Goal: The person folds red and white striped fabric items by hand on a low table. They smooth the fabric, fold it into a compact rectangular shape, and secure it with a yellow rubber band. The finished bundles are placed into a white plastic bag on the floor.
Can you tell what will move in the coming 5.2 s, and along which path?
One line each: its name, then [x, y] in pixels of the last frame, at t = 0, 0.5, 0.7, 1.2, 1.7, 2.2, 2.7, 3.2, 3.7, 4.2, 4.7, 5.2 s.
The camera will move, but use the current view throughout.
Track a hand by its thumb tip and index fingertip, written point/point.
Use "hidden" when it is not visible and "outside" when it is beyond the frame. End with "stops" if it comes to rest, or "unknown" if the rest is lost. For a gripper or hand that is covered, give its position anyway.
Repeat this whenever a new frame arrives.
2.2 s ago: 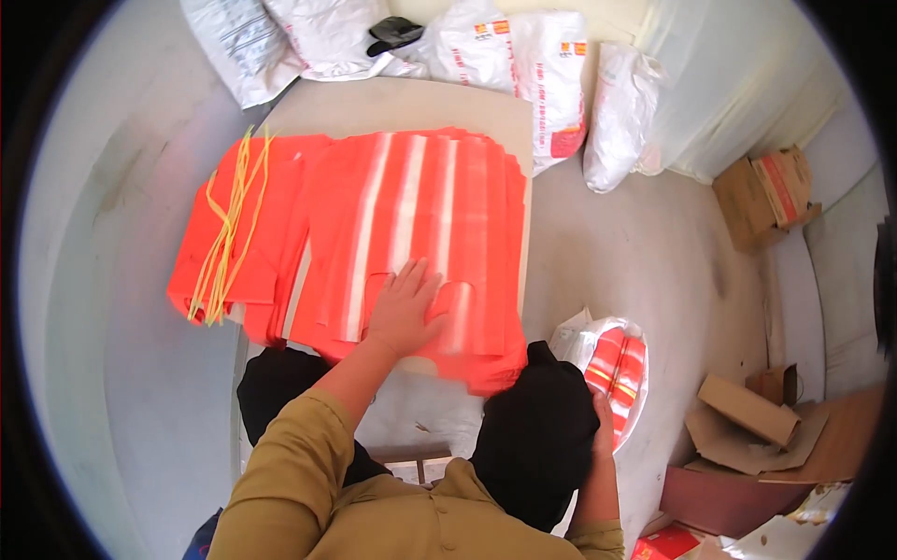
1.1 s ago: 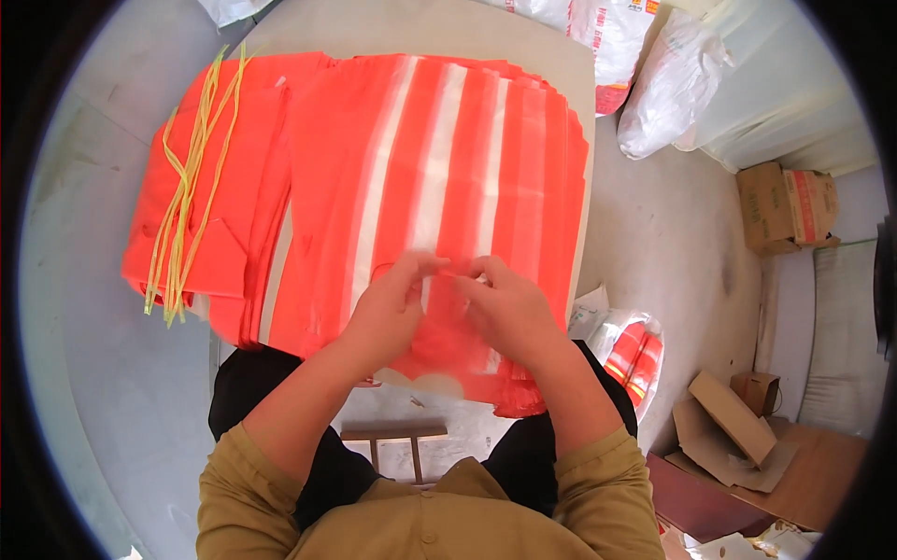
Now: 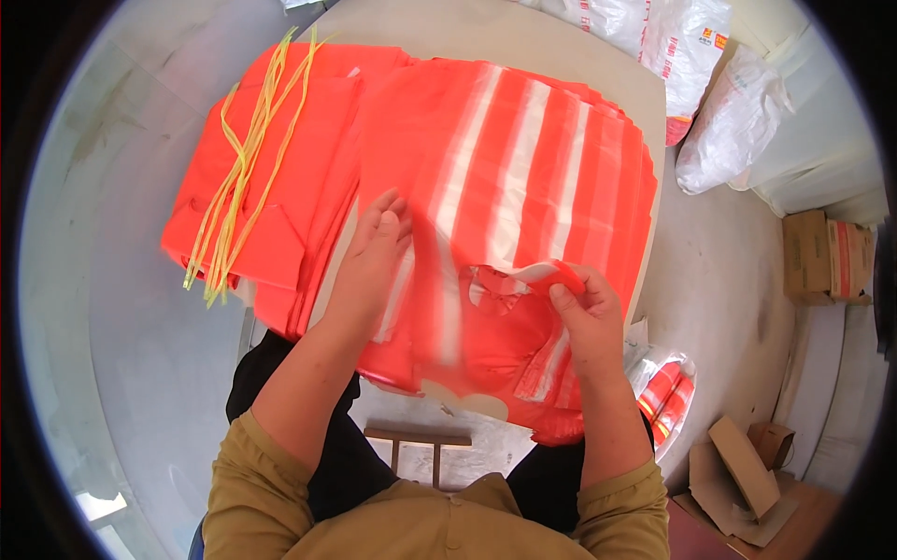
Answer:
red and white striped bags: [505, 210] [504, 205] [502, 206] [497, 226] [492, 239] [498, 223] [499, 221] stops
left hand: [385, 210]/[397, 195] [429, 234]/[400, 187] [436, 276]/[403, 204] [380, 344]/[393, 276] [423, 328]/[437, 274] [458, 309]/[476, 282] [455, 312]/[486, 287] [474, 318]/[481, 306] [466, 304]/[482, 284] [469, 299]/[486, 285] stops
right hand: [551, 286]/[550, 268] [565, 276]/[564, 263] [561, 280]/[562, 266] [516, 354]/[509, 344] [494, 380]/[491, 373] [493, 384]/[488, 374] [494, 361]/[493, 351] [544, 312]/[546, 294] [601, 319]/[610, 290] [606, 307]/[614, 279] [610, 308]/[618, 277] [614, 303]/[620, 276]

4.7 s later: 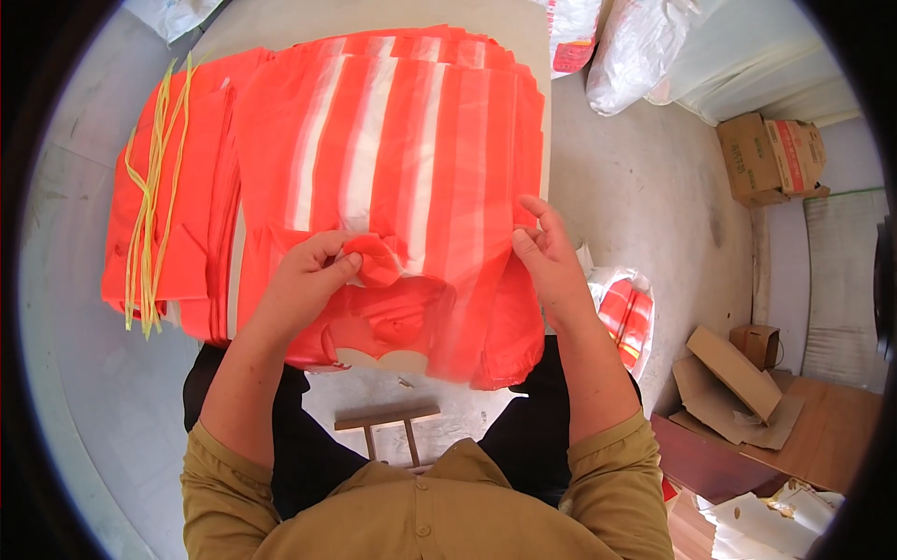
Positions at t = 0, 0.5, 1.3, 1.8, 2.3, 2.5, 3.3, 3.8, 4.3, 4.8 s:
left hand: [357, 255]/[374, 241] [356, 255]/[374, 244] [362, 269]/[375, 250] [370, 294]/[373, 287] [372, 294]/[375, 285] [373, 293]/[376, 283] [358, 309]/[373, 300] [378, 282]/[380, 268] [381, 260]/[373, 250] [353, 279]/[372, 249]
right hand: [516, 232]/[521, 200] [520, 226]/[524, 199] [497, 313]/[463, 297] [465, 303]/[438, 287] [461, 321]/[423, 299] [445, 316]/[420, 297] [405, 260]/[394, 240] [392, 254]/[389, 243] [404, 281]/[399, 269] [410, 282]/[394, 257]

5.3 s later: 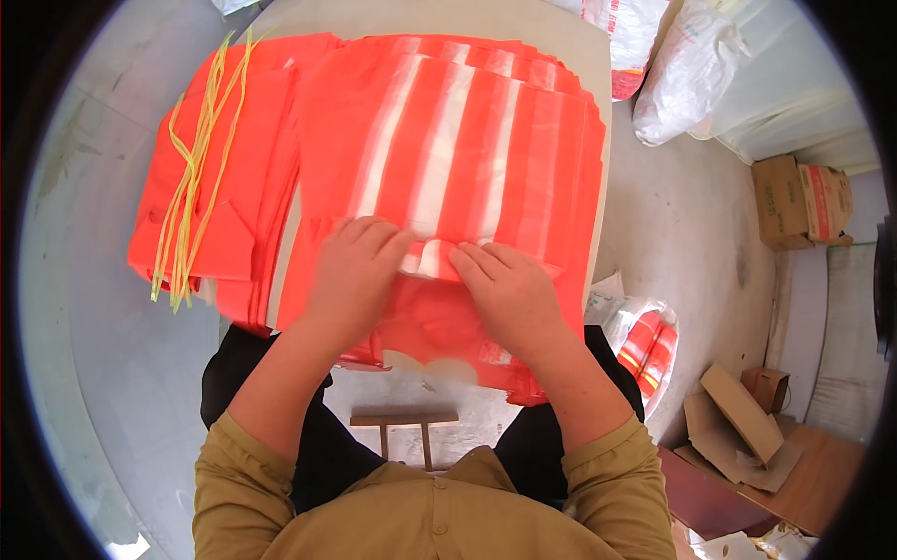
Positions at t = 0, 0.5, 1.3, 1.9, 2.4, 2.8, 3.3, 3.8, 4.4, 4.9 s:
red and white striped bags: [451, 171] [440, 216] [435, 225] [441, 221] [447, 225] [449, 224] [448, 220] [453, 242] [446, 245] [443, 251]
left hand: [386, 259]/[406, 238] [350, 313]/[356, 299] [365, 305]/[369, 287] [358, 275]/[353, 276] [344, 271]/[331, 267] [339, 310]/[344, 275] [324, 303]/[346, 264] [319, 277]/[324, 266] [330, 240]/[320, 216] [332, 252]/[329, 214]
right hand: [475, 281]/[461, 252] [491, 312]/[473, 298] [481, 296]/[482, 294] [540, 289]/[537, 259] [546, 283]/[543, 278] [539, 302]/[536, 285] [543, 304]/[533, 274] [571, 288]/[556, 268] [552, 243]/[556, 244] [554, 243]/[559, 248]

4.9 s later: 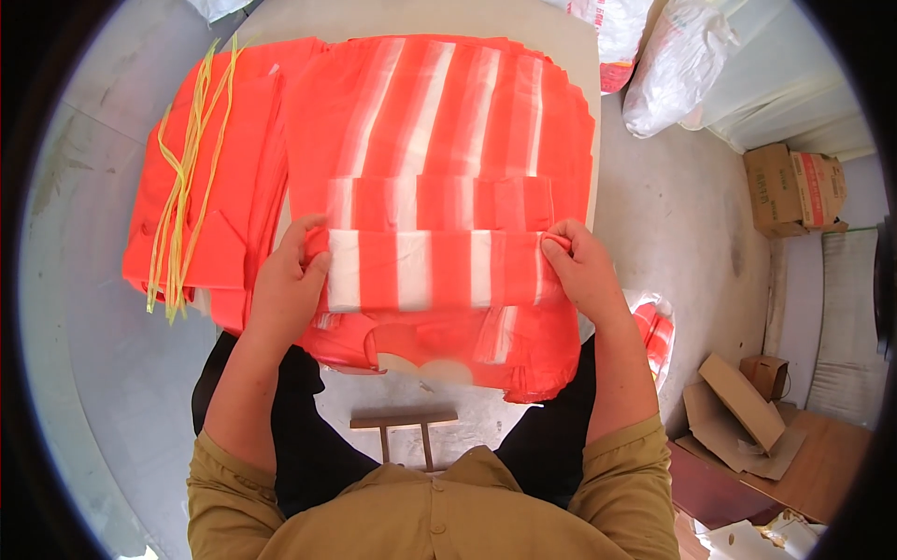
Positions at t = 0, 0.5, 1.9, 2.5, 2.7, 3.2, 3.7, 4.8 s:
red and white striped bags: [435, 252] [434, 250] [431, 260] [430, 256] [438, 254] [463, 224] [452, 255] [460, 242]
left hand: [324, 257]/[319, 219] [340, 266]/[345, 231] [401, 300]/[426, 253] [398, 279]/[414, 244] [385, 279]/[402, 249] [411, 313]/[410, 257] [428, 295]/[411, 224] [456, 343]/[464, 290]
right hand: [545, 240]/[551, 244] [535, 248]/[547, 221] [485, 284]/[455, 247] [455, 275]/[436, 239] [508, 268]/[485, 238] [591, 205]/[600, 179] [503, 224]/[506, 195] [448, 259]/[435, 211]

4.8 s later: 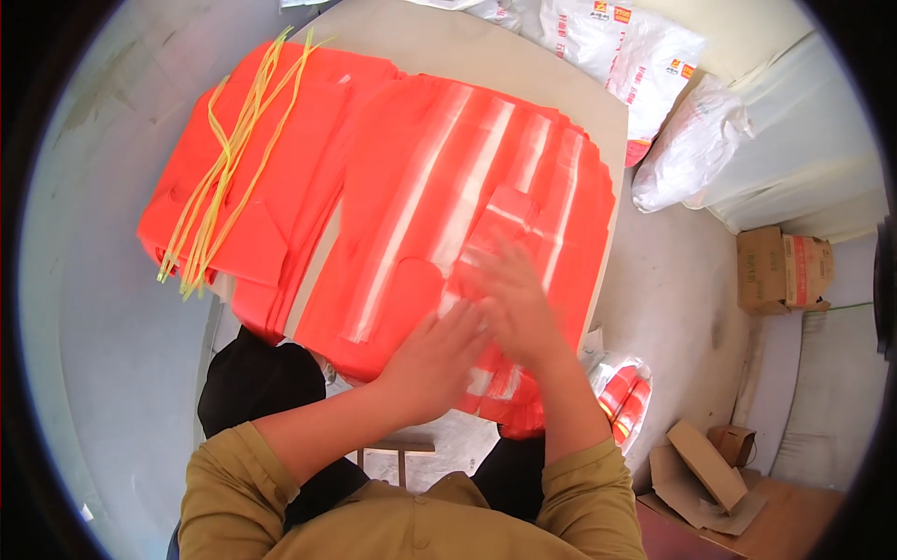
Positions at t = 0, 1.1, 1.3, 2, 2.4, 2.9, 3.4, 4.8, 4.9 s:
red and white striped bags: [491, 287] [487, 285] [486, 288] [482, 299] [479, 307] [490, 308] [499, 315] [488, 321] [487, 318]
left hand: [467, 377]/[484, 331] [464, 395]/[486, 351] unknown
right hand: [480, 300]/[476, 256] [463, 228]/[485, 182] [463, 227]/[487, 182] [472, 227]/[489, 179] [497, 323]/[531, 273] [499, 333]/[539, 295] [494, 345]/[547, 297] [510, 336]/[504, 313] [519, 339]/[516, 316]

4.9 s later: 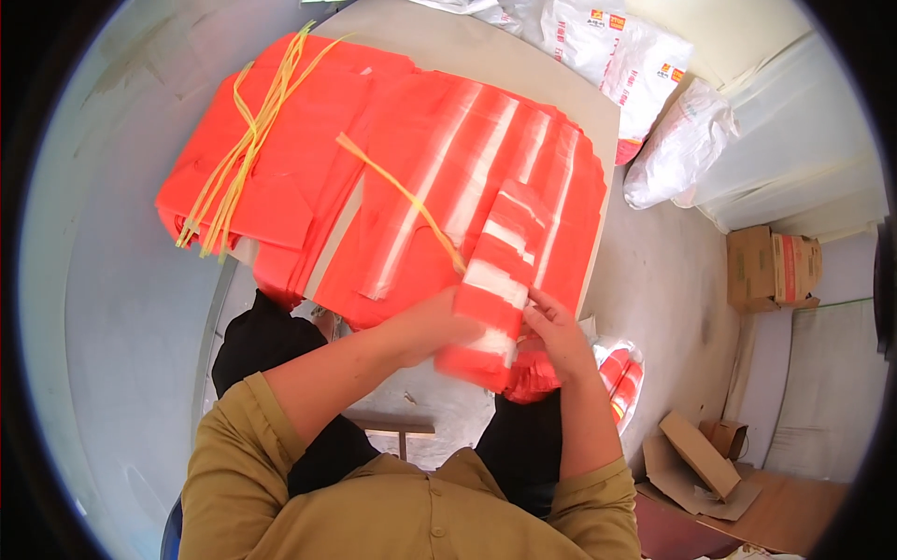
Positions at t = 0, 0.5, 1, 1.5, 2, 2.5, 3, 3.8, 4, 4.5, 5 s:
yellow tie strip: [428, 217] [446, 256] [528, 296] [508, 247] [487, 252] [496, 268] [484, 269] [477, 269] [483, 264] [516, 279] [509, 277]
left hand: [489, 332]/[500, 304] [425, 285]/[425, 265] [434, 274]/[445, 268] [467, 276]/[471, 272] [487, 262]/[493, 259] [488, 270]/[493, 263] [456, 253]/[444, 249] [454, 253]/[445, 250] [475, 266]/[467, 263] [495, 281]/[521, 252] [482, 274]/[485, 263]
right hand: [522, 307]/[518, 289] [557, 305]/[557, 302] [572, 315]/[565, 320] [524, 267]/[511, 258] [502, 277]/[501, 259] [502, 280]/[494, 272] [516, 282]/[522, 288] [500, 265]/[495, 286] [487, 275]/[493, 286] [487, 277]/[487, 275] [493, 274]/[491, 273]

